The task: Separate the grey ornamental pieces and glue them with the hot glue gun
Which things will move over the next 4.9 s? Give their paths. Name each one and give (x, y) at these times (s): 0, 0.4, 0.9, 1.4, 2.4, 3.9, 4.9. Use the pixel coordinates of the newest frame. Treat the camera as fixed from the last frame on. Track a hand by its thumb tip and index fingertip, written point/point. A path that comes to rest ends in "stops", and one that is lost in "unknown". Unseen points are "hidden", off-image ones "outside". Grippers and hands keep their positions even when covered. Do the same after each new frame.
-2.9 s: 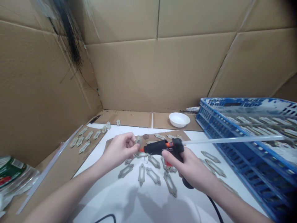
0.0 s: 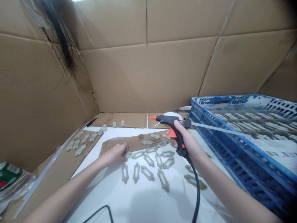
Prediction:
black and orange hot glue gun: (171, 121) (171, 123) (161, 150) (159, 155) (156, 155) (158, 134) (157, 137)
grey ornamental piece: (128, 154) (132, 130) (130, 137) stops
left hand: (125, 158)/(125, 154) (136, 133)/(135, 135) (133, 139)/(134, 128) (134, 143)/(136, 130) (135, 142)/(137, 131) (134, 135)/(133, 135) (133, 140)/(130, 141)
right hand: (176, 122)/(173, 138) (173, 125)/(171, 139) (159, 157)/(159, 151) (156, 159)/(159, 154) (159, 154)/(162, 158) (161, 132)/(159, 149) (157, 138)/(162, 152)

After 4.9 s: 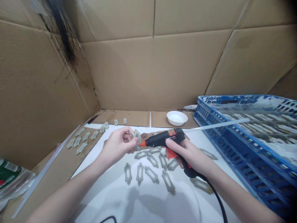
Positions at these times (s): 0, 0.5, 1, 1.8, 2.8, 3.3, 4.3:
black and orange hot glue gun: (165, 138) (165, 139) (165, 140) (166, 133) (173, 128) (171, 135) (186, 129)
grey ornamental piece: (137, 139) (138, 139) (138, 139) (148, 147) (152, 152) (157, 161) (154, 162)
left hand: (139, 140)/(135, 141) (138, 141)/(134, 143) (138, 142)/(134, 143) (150, 147)/(144, 150) (153, 148)/(147, 153) (158, 157)/(152, 160) (154, 155)/(150, 157)
right hand: (165, 140)/(169, 154) (166, 144)/(170, 152) (166, 144)/(169, 152) (164, 138)/(157, 141) (163, 144)/(165, 143) (159, 156)/(163, 153) (173, 141)/(174, 140)

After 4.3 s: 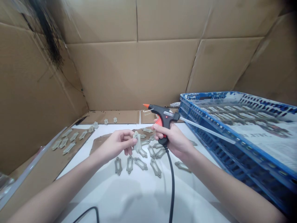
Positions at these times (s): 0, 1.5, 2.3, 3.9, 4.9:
black and orange hot glue gun: (163, 114) (161, 118) (160, 117) (161, 123) (148, 137)
grey ornamental piece: (137, 142) (135, 136) (91, 105) (101, 131) (101, 131)
grey ornamental piece: (118, 166) (118, 166) (118, 166) hidden (125, 144)
left hand: (139, 139)/(136, 143) (137, 135)/(128, 139) (94, 108)/(92, 111) unknown
right hand: (154, 125)/(156, 125) (150, 129)/(152, 125) (152, 128)/(154, 126) (156, 129)/(155, 128) (150, 143)/(148, 138)

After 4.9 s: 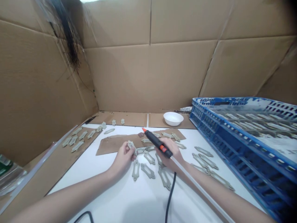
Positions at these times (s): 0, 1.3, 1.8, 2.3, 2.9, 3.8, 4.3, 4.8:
black and orange hot glue gun: (157, 142) (149, 160) (148, 162) (148, 162) (149, 161) (146, 152) (157, 136) (154, 138)
grey ornamental piece: (132, 147) hidden (130, 148) (130, 148) (131, 148) (130, 148) (124, 142) (130, 142)
right hand: (159, 149)/(157, 143) (155, 161)/(150, 156) (154, 162)/(149, 158) (152, 163)/(151, 159) (154, 161)/(152, 160) (152, 155)/(153, 157) (158, 134)/(157, 148) (157, 137)/(161, 154)

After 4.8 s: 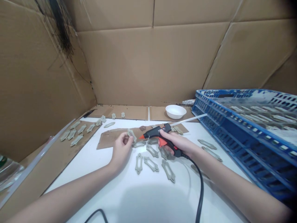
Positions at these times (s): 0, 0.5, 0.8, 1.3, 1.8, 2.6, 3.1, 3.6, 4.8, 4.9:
black and orange hot glue gun: (158, 131) (155, 134) (155, 135) (155, 136) (155, 136) (165, 124) (178, 121) (177, 122) (166, 134) (165, 135)
grey ornamental piece: (132, 136) (135, 138) (135, 138) (136, 139) (136, 140) (134, 137) (132, 136) (98, 132) stops
left hand: (133, 137)/(133, 140) (136, 139)/(136, 142) (136, 139)/(136, 143) (137, 141)/(136, 144) (137, 141)/(136, 145) (134, 137)/(133, 142) (131, 134)/(133, 138) (98, 133)/(94, 135) (138, 147)/(139, 144) (138, 146)/(137, 143)
right hand: (161, 130)/(165, 148) (157, 134)/(164, 152) (155, 135)/(159, 150) (154, 139)/(163, 149) (154, 139)/(165, 150) (166, 125)/(160, 135) (178, 124)/(172, 131) (176, 124)/(171, 131) unknown

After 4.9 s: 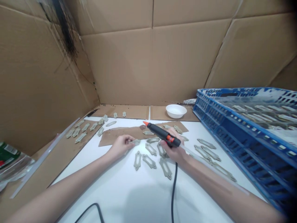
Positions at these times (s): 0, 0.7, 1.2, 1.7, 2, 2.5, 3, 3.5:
black and orange hot glue gun: (162, 134) (151, 152) (151, 151) (150, 152) stops
grey ornamental piece: (135, 142) (129, 136) (131, 138) (132, 139) stops
left hand: (137, 144)/(136, 141) (133, 138)/(130, 141) (135, 140)/(134, 140) (136, 142)/(137, 142) stops
right hand: (161, 140)/(163, 140) (156, 151)/(153, 149) (156, 151)/(153, 148) (154, 153)/(152, 148) (153, 154)/(152, 148) (152, 153)/(154, 150) (153, 151)/(157, 152) (153, 151)/(156, 152)

